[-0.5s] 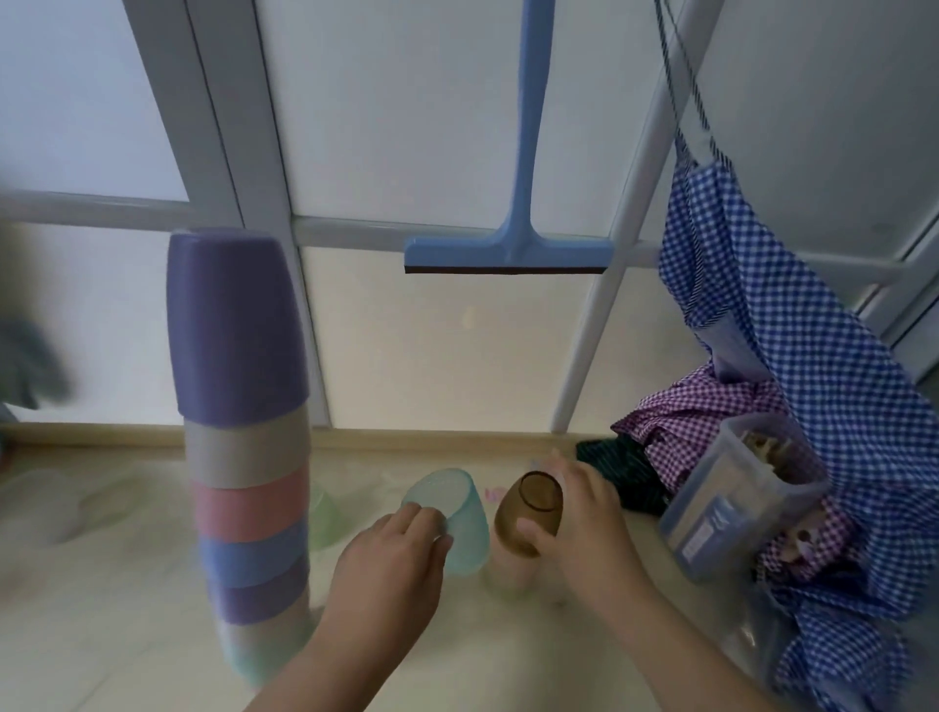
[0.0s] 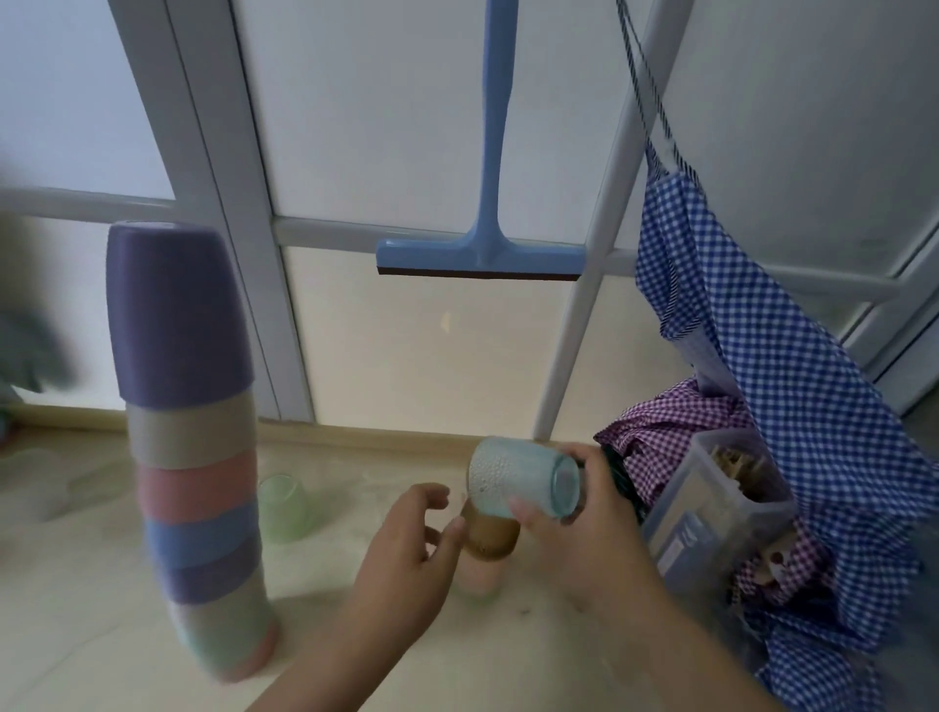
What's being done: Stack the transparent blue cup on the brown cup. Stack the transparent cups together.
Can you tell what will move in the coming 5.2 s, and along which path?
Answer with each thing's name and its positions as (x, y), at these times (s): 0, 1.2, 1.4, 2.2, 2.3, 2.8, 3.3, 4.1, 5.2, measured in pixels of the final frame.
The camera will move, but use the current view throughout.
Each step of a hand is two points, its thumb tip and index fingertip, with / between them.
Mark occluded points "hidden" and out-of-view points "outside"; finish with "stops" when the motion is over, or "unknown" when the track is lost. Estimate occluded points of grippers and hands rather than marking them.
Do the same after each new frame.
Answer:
transparent blue cup: (521, 479) (490, 505) stops
small clear plastic cup: hidden outside outside outside outside outside outside (367, 656) (536, 465)
clear frosted plastic cup: (32, 484) (32, 484) (32, 484) (32, 484) (32, 484) (16, 480) outside outside (612, 494)
left hand: (460, 516)/(456, 496) outside outside outside outside outside outside outside/(351, 624) (594, 463)/(581, 429)
right hand: (504, 501)/(548, 452) outside outside outside outside/(13, 468) outside/(9, 442) outside outside (589, 514)/(627, 409)

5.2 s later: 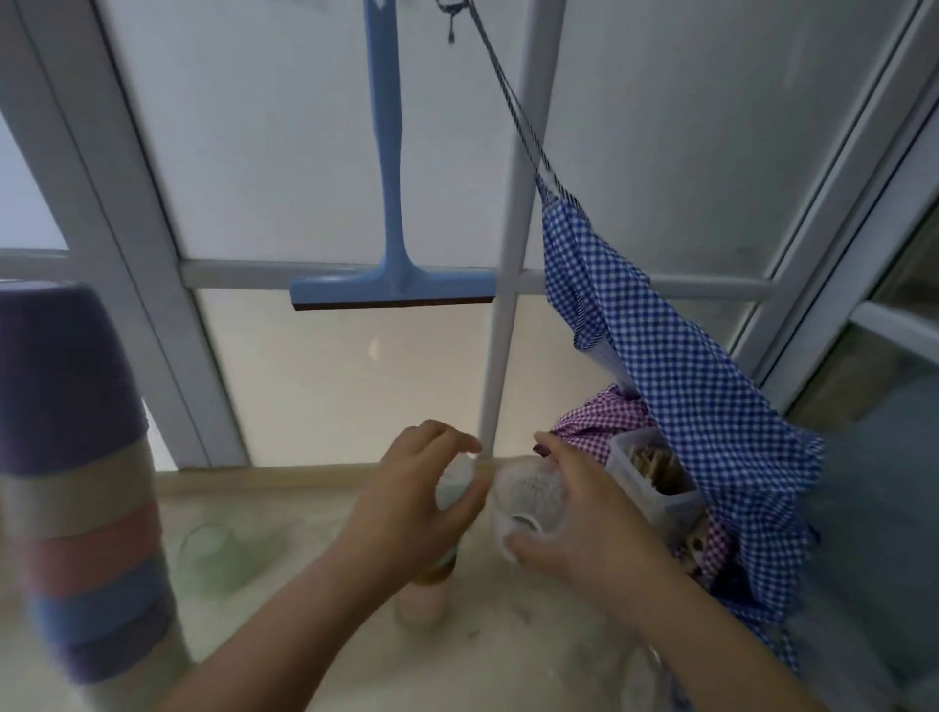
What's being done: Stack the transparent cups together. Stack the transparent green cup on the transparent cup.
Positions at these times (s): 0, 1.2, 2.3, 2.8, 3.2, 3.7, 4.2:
small clear plastic cup: (456, 484) (431, 501) stops
clear frosted plastic cup: (528, 504) (445, 461) (442, 471) stops
transparent green cup: (214, 559) (214, 559) hidden hidden hidden (277, 566) (447, 361)
left hand: (494, 478)/(486, 446) (364, 556)/(362, 538) outside outside outside outside (236, 698)/(226, 695)
right hand: (499, 527)/(531, 421) (430, 472)/(443, 406) (236, 583)/(235, 537) unknown

